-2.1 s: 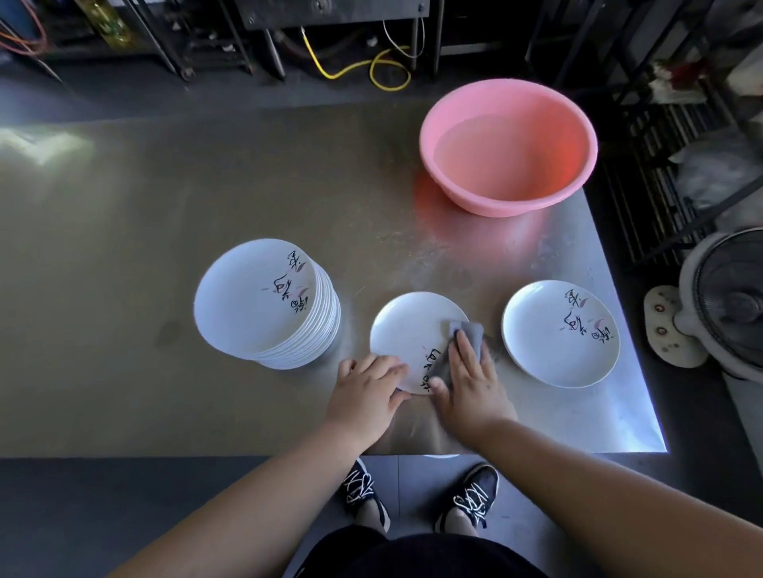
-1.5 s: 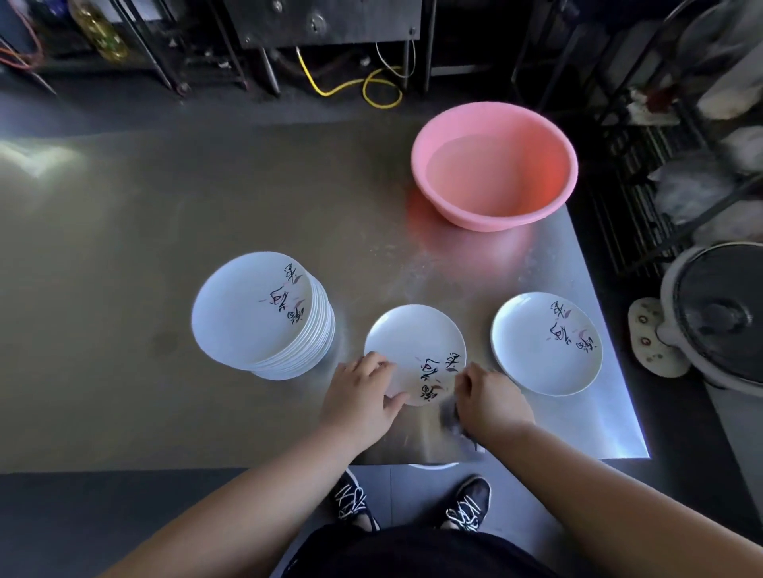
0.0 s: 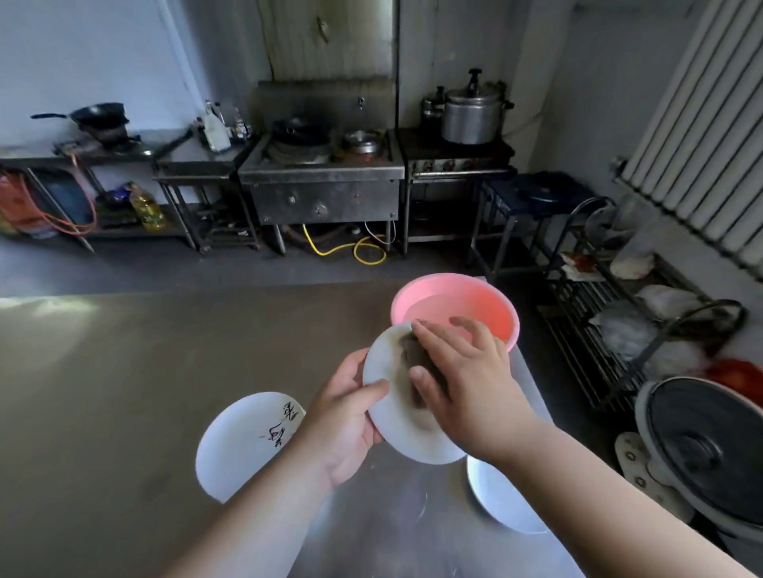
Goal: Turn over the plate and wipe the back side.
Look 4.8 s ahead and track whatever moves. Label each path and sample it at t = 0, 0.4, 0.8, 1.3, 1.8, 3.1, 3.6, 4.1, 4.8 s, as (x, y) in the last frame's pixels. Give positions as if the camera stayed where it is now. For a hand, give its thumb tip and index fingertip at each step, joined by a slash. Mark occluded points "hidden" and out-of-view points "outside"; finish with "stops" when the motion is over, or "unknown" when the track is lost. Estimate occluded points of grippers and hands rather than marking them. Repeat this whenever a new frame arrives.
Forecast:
white plate with calligraphy: (420, 393) (420, 368) (424, 355) (426, 360) (416, 341) (455, 370) (436, 328) (436, 333) (437, 318)
gray cleaning cloth: (418, 361) (401, 400) (410, 391) (447, 343) (450, 357) (486, 296) (486, 307) (481, 303) (488, 310)
left hand: (385, 388)/(393, 357) (383, 369)/(385, 335) (382, 356)/(381, 317) (376, 353)/(378, 311) (362, 342)/(364, 298) (385, 330)/(397, 302) (375, 321)/(384, 290) (373, 317)/(387, 286) (394, 318)/(399, 281)
right hand: (416, 368)/(418, 329) (379, 452)/(398, 361) (396, 457)/(402, 354) (426, 375)/(443, 302) (424, 400)/(453, 324) (492, 303)/(462, 274) (473, 319)/(478, 269) (478, 318)/(475, 276) (507, 293)/(489, 266)

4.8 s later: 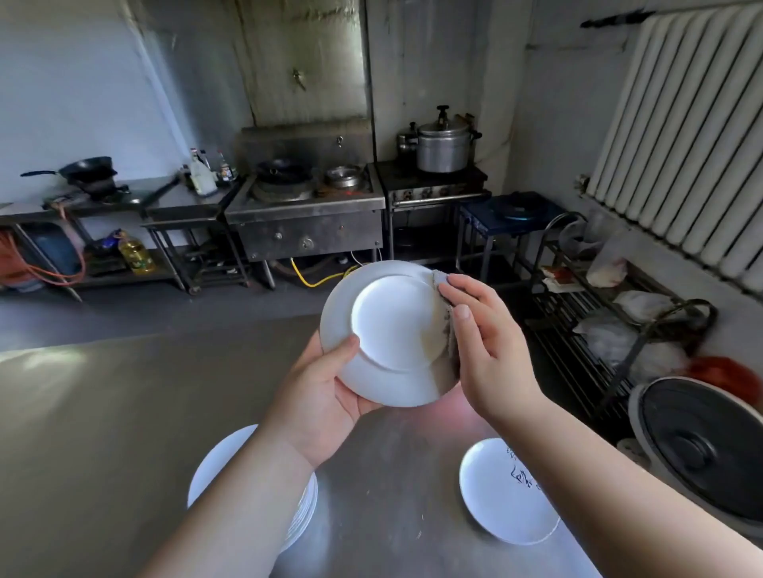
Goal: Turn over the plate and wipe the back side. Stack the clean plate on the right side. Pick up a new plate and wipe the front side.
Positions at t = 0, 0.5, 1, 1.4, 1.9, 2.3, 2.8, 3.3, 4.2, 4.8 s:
white plate with calligraphy: (392, 333) (443, 325) (513, 410) (531, 474) (515, 473) (514, 490) (509, 485) stops
white plate with calligraphy: (241, 479) (241, 479) (241, 479) (241, 479) (241, 479) (241, 479) (241, 479) (241, 479) (258, 463) (389, 512)
gray cleaning cloth: (451, 324) (500, 326) (580, 410) (609, 512) (578, 492) (565, 490) (559, 480) (397, 436) (312, 446) (444, 499)
left hand: (363, 338)/(368, 304) (434, 347)/(425, 313) (491, 408)/(487, 377) (504, 453)/(498, 450) (478, 471)/(480, 459) (481, 484)/(470, 465) (473, 475)/(451, 444) (300, 445)/(289, 446) (204, 471)/(196, 475) (341, 528)/(336, 515)
right hand: (464, 307)/(449, 285) (465, 356)/(485, 316) (570, 381)/(572, 410) (588, 452)/(602, 504) (564, 472)/(561, 458) (561, 489)/(558, 477) (551, 477)/(552, 467) (372, 437)/(395, 436) (306, 446)/(317, 449) (434, 502)/(445, 502)

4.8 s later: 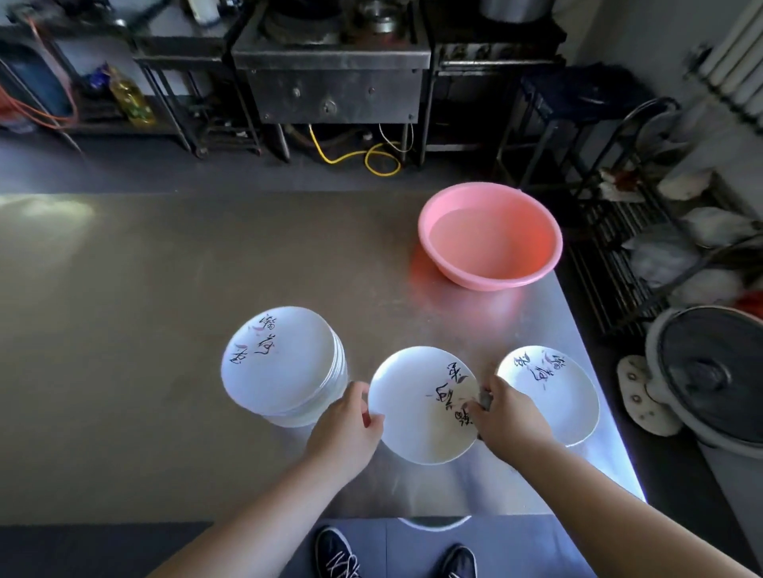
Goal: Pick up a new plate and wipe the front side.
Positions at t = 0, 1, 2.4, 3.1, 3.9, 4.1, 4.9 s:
gray cleaning cloth: (484, 400) (429, 410) (436, 396) (455, 423) (458, 415) (455, 382) (457, 385)
left hand: (377, 413)/(372, 401) (394, 441)/(377, 393) (394, 441)/(377, 395) (396, 441)/(377, 394) (401, 451)/(398, 426) (402, 451)/(398, 428) (398, 449)/(393, 415)
right hand: (473, 401)/(485, 403) (401, 451)/(417, 400) (425, 438)/(430, 391) (432, 475)/(457, 433) (426, 458)/(451, 411) (432, 416)/(451, 377) (431, 417)/(449, 378)

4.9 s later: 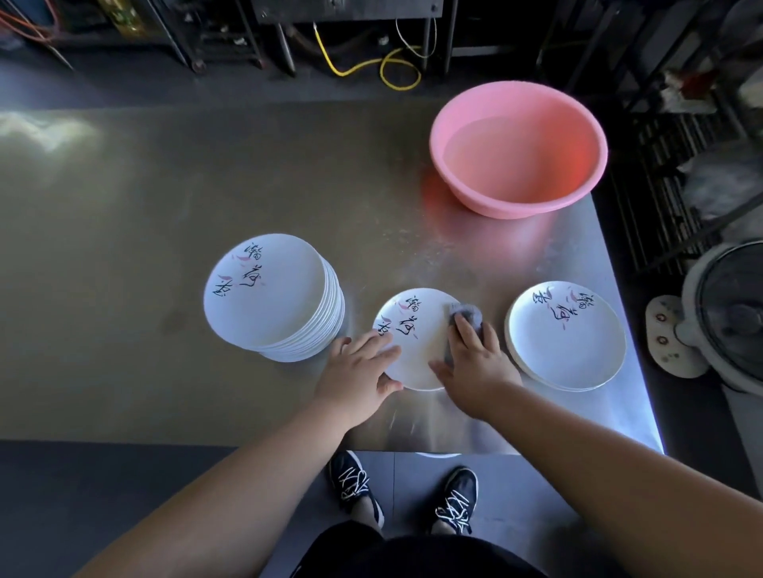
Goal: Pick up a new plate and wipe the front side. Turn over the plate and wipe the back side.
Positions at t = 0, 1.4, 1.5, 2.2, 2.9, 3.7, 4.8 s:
white plate with calligraphy: (423, 338) (418, 342) (418, 343) (415, 339) (423, 319) (466, 242) (482, 147)
gray cleaning cloth: (464, 324) (461, 334) (452, 371) (455, 371) (471, 363) (485, 168) (480, 194)
left hand: (397, 387)/(394, 353) (402, 393)/(399, 367) (403, 394)/(400, 366) (400, 377)/(382, 346) (399, 313)/(371, 331) (413, 219)/(420, 177) (414, 141)/(408, 81)
right hand: (433, 357)/(457, 317) (431, 374)/(453, 331) (418, 412)/(440, 365) (445, 350)/(460, 366) (482, 308)/(477, 332) (512, 167)/(504, 106) (437, 313)/(479, 177)

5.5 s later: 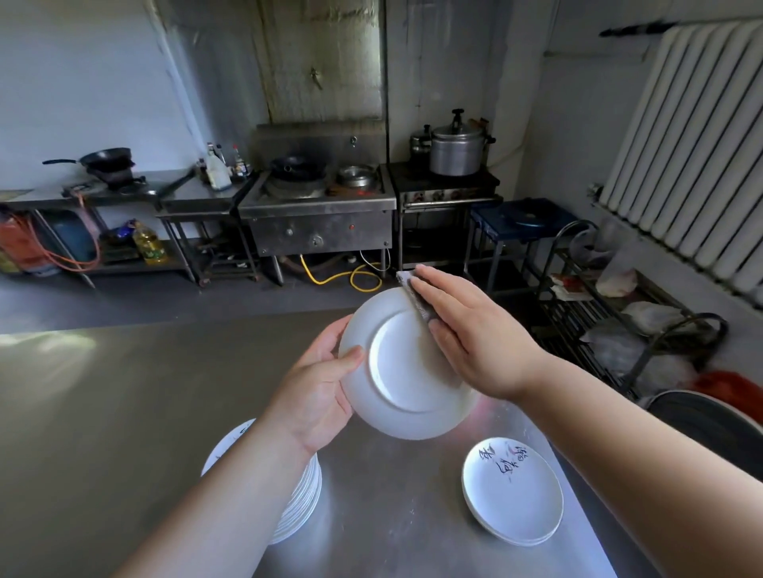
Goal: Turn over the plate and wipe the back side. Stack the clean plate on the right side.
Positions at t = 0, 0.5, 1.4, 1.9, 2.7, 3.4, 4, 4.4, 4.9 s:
white plate with calligraphy: (409, 364) (400, 333) (401, 334) (388, 331) (399, 334) (427, 353) (515, 454) (536, 447) (517, 484)
gray cleaning cloth: (421, 304) (450, 328) (445, 344) (437, 336) (447, 305) (480, 358) (588, 488) (606, 477) (561, 469)
left hand: (367, 352)/(371, 320) (370, 347)/(360, 311) (372, 345)/(372, 314) (345, 339)/(357, 317) (368, 337)/(371, 307) (405, 365)/(409, 336) (494, 446)/(487, 424) (474, 421)/(510, 440) (471, 477)/(462, 469)
right hand: (435, 316)/(420, 276) (439, 347)/(456, 301) (434, 366)/(457, 313) (414, 372)/(437, 314) (448, 319)/(454, 288) (471, 350)/(482, 329) (570, 442)/(569, 487) (593, 444)/(594, 476) (561, 471)/(549, 462)

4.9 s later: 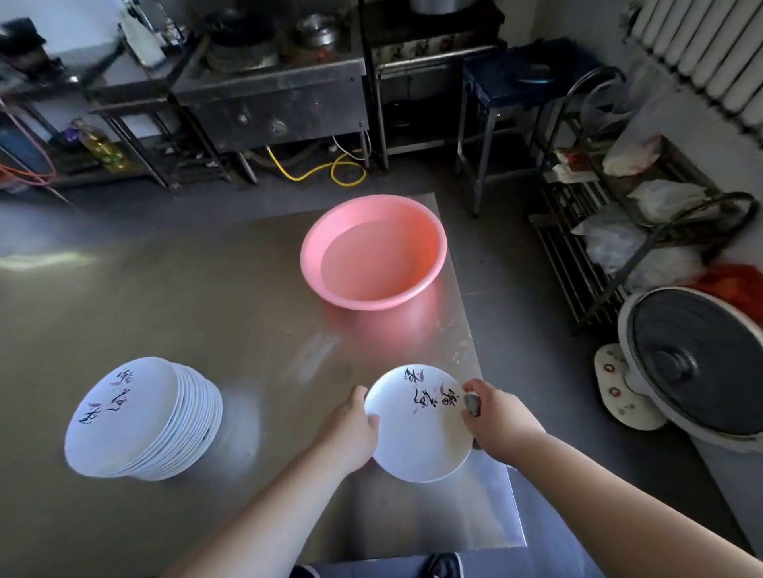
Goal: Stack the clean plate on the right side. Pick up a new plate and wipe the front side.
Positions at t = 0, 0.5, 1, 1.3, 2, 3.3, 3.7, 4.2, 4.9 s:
white plate with calligraphy: (122, 416) (122, 416) (122, 416) (122, 416) (121, 410) (284, 466) (293, 460) stops
gray cleaning cloth: (472, 405) (465, 406) (334, 388) (213, 389) (173, 398) (321, 437) (276, 466) (282, 486) (294, 501)
left hand: (371, 413)/(366, 403) (375, 416)/(366, 413) (242, 397)/(246, 382) (94, 416)/(104, 405) (69, 424)/(67, 418) (250, 486)/(249, 455) (249, 494)/(249, 448) (255, 495)/(251, 448) (256, 494)/(250, 447)
right hand: (470, 408)/(462, 397) (467, 399)/(461, 390) (308, 381)/(350, 403) (204, 386)/(230, 397) (166, 402)/(177, 387) (312, 439)/(324, 427) (256, 510)/(273, 452) (256, 533)/(283, 473) (270, 571)/(297, 502)

